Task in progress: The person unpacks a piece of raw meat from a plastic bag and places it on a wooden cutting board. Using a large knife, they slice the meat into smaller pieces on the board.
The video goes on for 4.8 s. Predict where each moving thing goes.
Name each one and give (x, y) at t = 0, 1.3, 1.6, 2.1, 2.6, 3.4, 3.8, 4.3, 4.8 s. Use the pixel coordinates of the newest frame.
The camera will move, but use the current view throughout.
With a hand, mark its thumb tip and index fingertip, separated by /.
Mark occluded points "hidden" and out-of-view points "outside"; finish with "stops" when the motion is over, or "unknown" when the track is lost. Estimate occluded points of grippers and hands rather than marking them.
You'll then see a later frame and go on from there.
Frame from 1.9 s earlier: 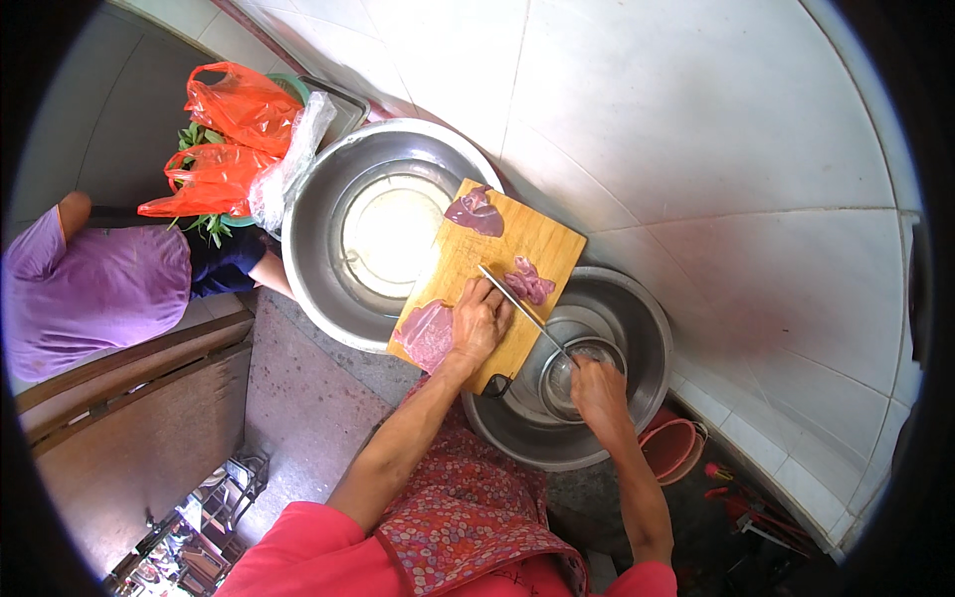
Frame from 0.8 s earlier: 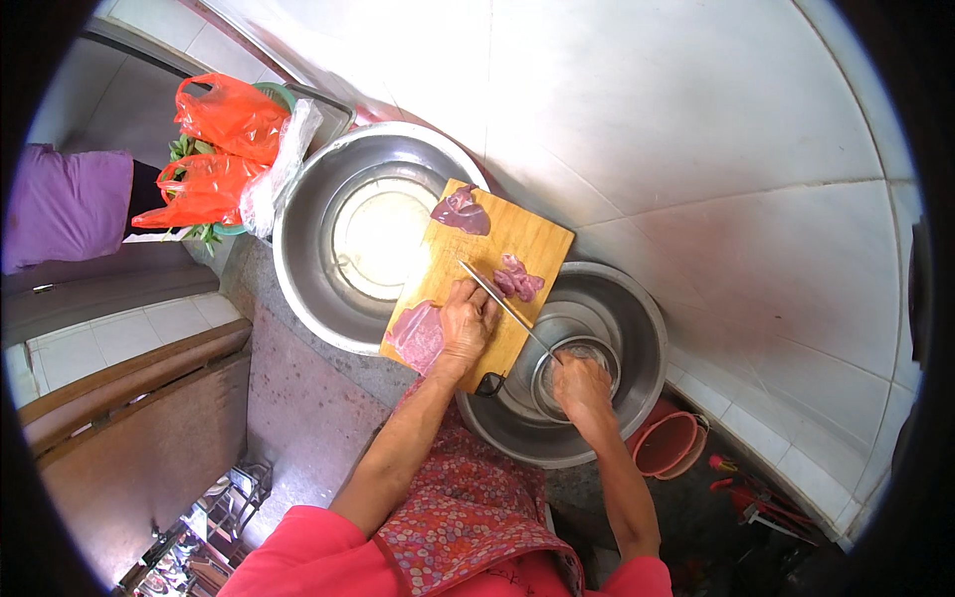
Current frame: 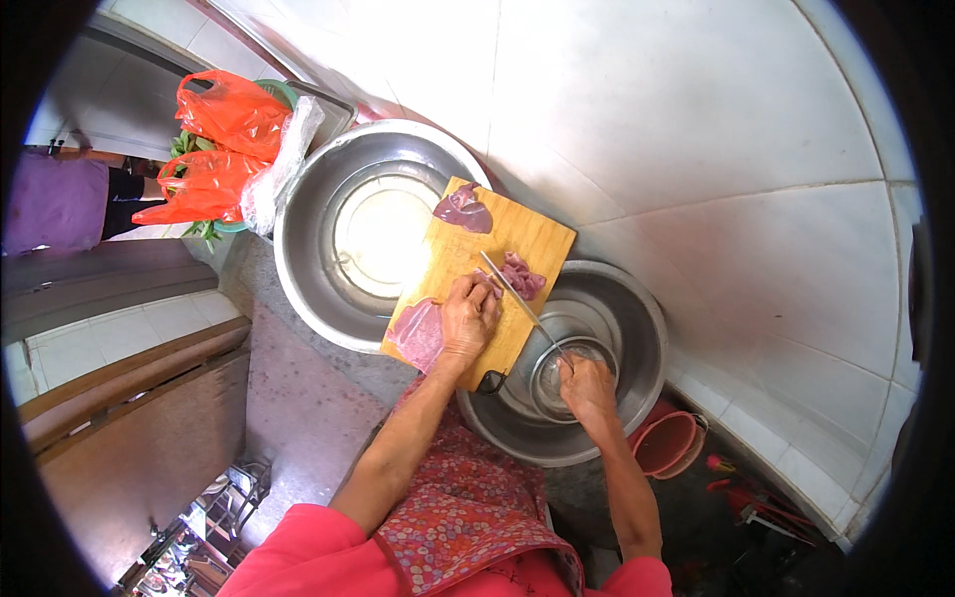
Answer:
large steel kitchen knife: (521, 301) (529, 310) (517, 301) (526, 299) (523, 321) (524, 320) (527, 323) (515, 341) (503, 331)
small chunk of pink raw meat: (486, 296) (481, 297) (476, 312) (477, 314) (472, 311) (482, 303) (468, 295) (486, 309) (482, 307)
left hand: (491, 296)/(492, 290) (482, 290)/(482, 287) (467, 287)/(461, 284) (468, 287)/(464, 280) (472, 326)/(464, 299) (482, 331)/(483, 316) (476, 308)/(478, 291) (484, 325)/(488, 307) (485, 320)/(490, 301)
right hand: (561, 364)/(563, 359) (564, 364)/(569, 367) (557, 364)/(560, 364) (568, 363)/(571, 365) (551, 384)/(554, 388) (547, 387)/(547, 382) (551, 389)/(552, 384) (553, 404)/(556, 394) (538, 401)/(541, 392)

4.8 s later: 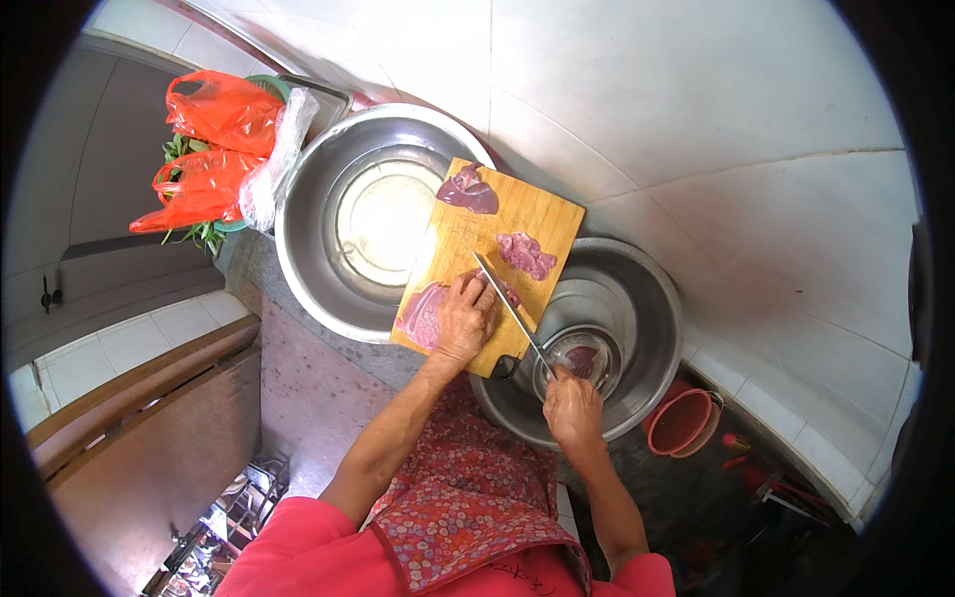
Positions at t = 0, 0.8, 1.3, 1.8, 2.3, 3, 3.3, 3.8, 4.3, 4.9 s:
large steel kitchen knife: (515, 315) (493, 284) (512, 307) (514, 321) (507, 312) (491, 288) (524, 284) (487, 288) (504, 315) (514, 308)
left hand: (495, 304)/(499, 285) (490, 294)/(489, 280) (489, 298)/(488, 283) (488, 301)/(490, 282) (480, 298)/(486, 281) (486, 294)/(486, 277) stops
right hand: (553, 386)/(555, 377) (532, 346)/(534, 344) (556, 374)/(560, 373) (556, 390)/(559, 386) (552, 381)/(551, 375) (534, 352)/(535, 350) (563, 359)/(567, 355) (538, 362)/(539, 356) (546, 389)/(547, 383) (556, 369)/(560, 366)

